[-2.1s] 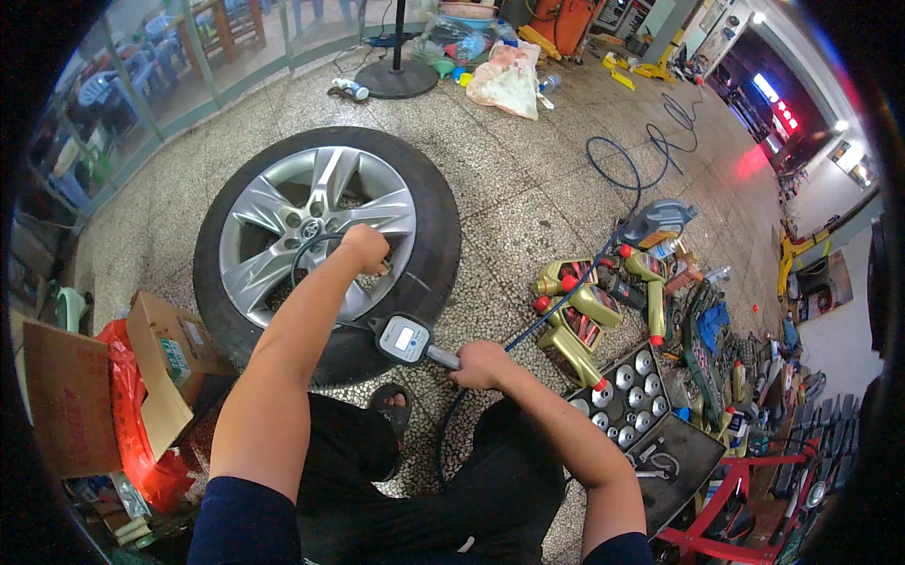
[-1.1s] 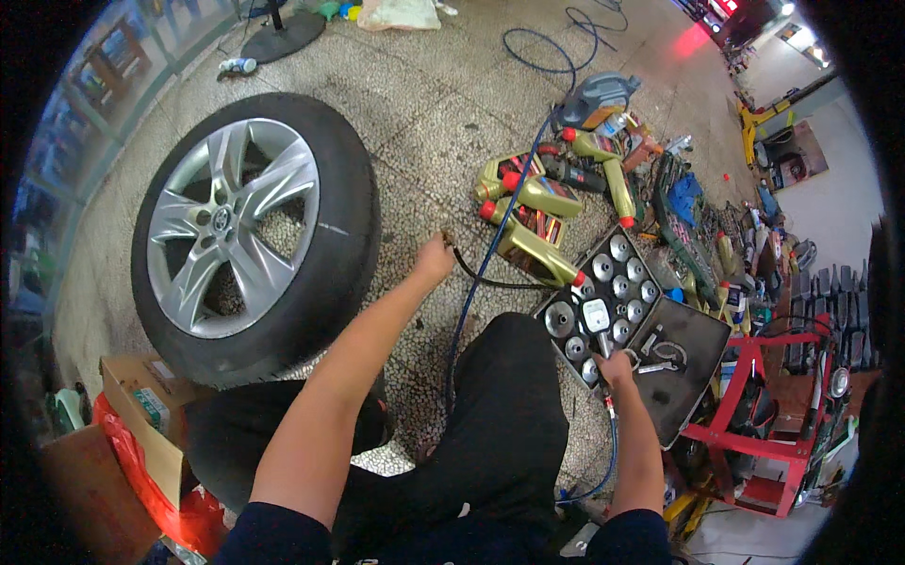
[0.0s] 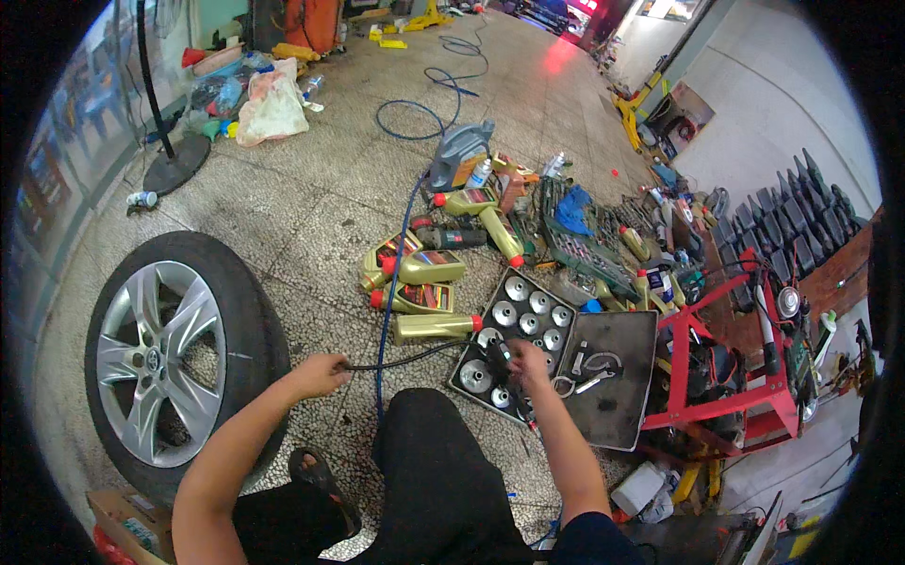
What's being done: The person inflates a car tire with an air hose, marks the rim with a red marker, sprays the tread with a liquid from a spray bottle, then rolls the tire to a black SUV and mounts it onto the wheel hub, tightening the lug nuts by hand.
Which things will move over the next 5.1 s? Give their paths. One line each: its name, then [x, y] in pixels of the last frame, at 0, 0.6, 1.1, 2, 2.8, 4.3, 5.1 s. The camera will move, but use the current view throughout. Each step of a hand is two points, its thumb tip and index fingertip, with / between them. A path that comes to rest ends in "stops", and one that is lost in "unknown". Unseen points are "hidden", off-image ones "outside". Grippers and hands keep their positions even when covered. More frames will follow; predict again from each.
digital tire inflator gauge with hose: [498, 356] [517, 340] stops
small red marker-like tool: hidden [234, 334] [209, 330] hidden hidden [199, 356] [197, 354]
left hand: [365, 375]/[361, 363] [238, 358]/[249, 364] [219, 349]/[216, 343] [240, 353]/[236, 353] [237, 353]/[232, 358] [204, 345]/[211, 345] [204, 342]/[209, 344]
right hand: [532, 346]/[533, 349] [246, 296]/[235, 296] [206, 332]/[208, 328] [229, 353]/[227, 340] [223, 354]/[224, 347] [243, 351]/[243, 349] [240, 343]/[245, 341]

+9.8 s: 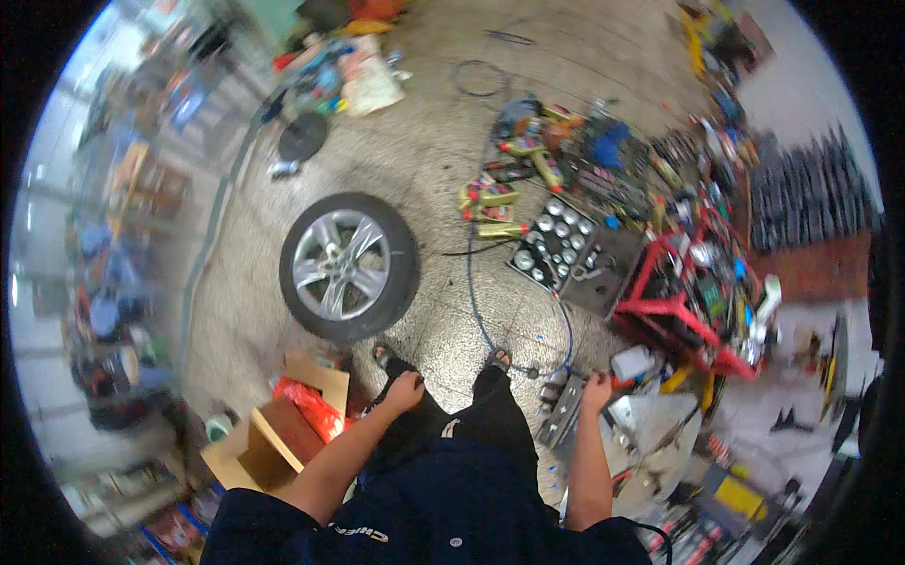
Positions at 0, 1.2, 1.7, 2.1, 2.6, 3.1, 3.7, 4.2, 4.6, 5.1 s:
car tire on silver alloy rim: [349, 266] [349, 266] [349, 268] [344, 261] [311, 224] [342, 174] [388, 143] [414, 118] [404, 84] [413, 62]
left hand: [429, 383]/[426, 378] [391, 306]/[396, 306] [381, 340]/[386, 339] [371, 360]/[385, 362] [304, 273]/[322, 283] [312, 193]/[310, 202] [362, 175]/[360, 170] [355, 135]/[358, 136] [361, 92]/[362, 102] [373, 93]/[374, 96]
right hand: [603, 376]/[605, 374] [379, 277]/[395, 285] [363, 292]/[369, 301] [346, 265]/[367, 275] [355, 183]/[362, 189] [427, 183]/[431, 189] [462, 151]/[452, 158] [462, 142]/[455, 145] [432, 71]/[443, 82] [410, 84]/[437, 84]

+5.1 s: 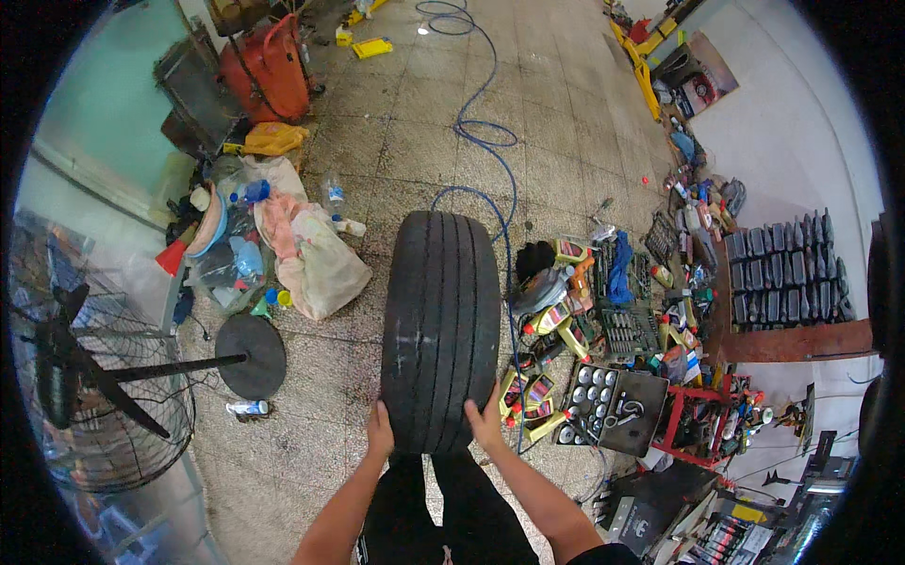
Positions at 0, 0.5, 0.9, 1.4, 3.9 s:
car tire on silver alloy rim: [440, 332] [453, 226] [419, 160] [422, 116] [431, 479]
left hand: [394, 405]/[382, 388] [415, 304]/[383, 293] [382, 140]/[357, 158] [396, 83]/[374, 105] [372, 528]/[363, 513]
right hand: [468, 400]/[496, 375] [481, 190]/[504, 186] [435, 223]/[465, 206] [447, 119]/[469, 123] [488, 435]/[491, 420]

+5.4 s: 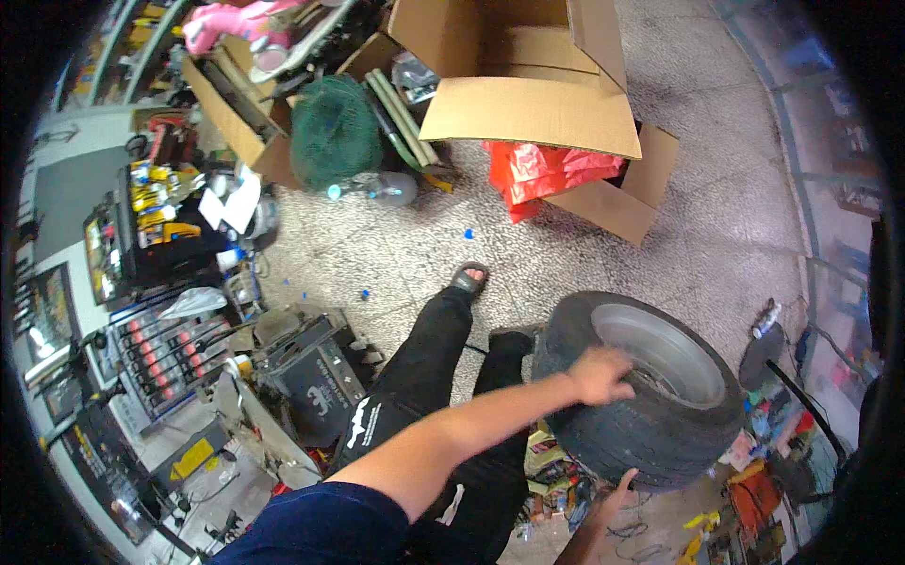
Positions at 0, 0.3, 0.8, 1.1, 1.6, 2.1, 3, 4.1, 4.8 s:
car tire on silver alloy rim: [639, 391] [637, 394] [645, 386] [662, 401] [685, 415] [688, 419] [698, 462] [692, 530] [679, 552]
translucent pump spray bottle: [385, 188] [385, 188] [419, 237] [535, 393] [693, 444] [756, 412] [758, 413] [737, 402] [744, 482]
left hand: [621, 390]/[624, 354] [363, 195]/[352, 174] [371, 246]/[374, 230] [405, 308]/[424, 296] [735, 406]/[739, 390] [743, 390]/[751, 378] [771, 394]/[778, 384] [773, 390]/[778, 381] [766, 484]/[770, 477]
right hand: [638, 469]/[633, 466] [632, 466]/[633, 459] [634, 447]/[644, 456] [645, 439]/[650, 459] [643, 443]/[630, 432] [645, 433]/[623, 435] [684, 494]/[666, 478] [686, 531]/[668, 536] [673, 561]/[658, 559]

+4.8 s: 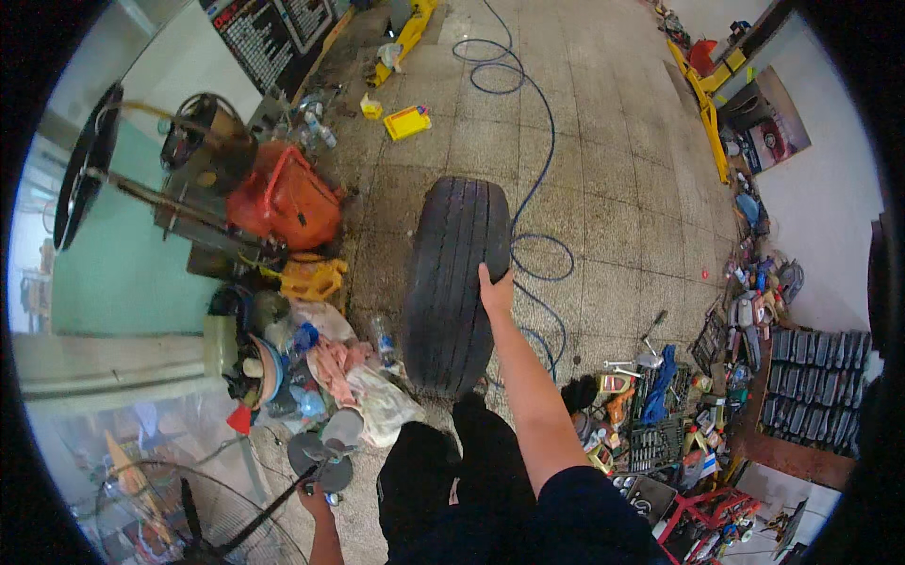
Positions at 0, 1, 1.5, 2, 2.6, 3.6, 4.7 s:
car tire on silver alloy rim: [457, 285] [503, 101] [521, 44] [545, 25] [560, 0] outside outside
translucent pump spray bottle: [339, 435] [352, 167] [385, 91] [428, 40] [464, 15] outside [577, 1]
left hand: [313, 484]/[307, 483] [309, 173]/[303, 170] [352, 90]/[345, 91] [403, 33]/[398, 35] outside/[431, 0] outside outside
right hand: [475, 272]/[507, 274] [499, 121]/[523, 141] [526, 59]/[545, 71] [550, 30]/[569, 43] [561, 4]/[579, 15] outside/[619, 4] outside

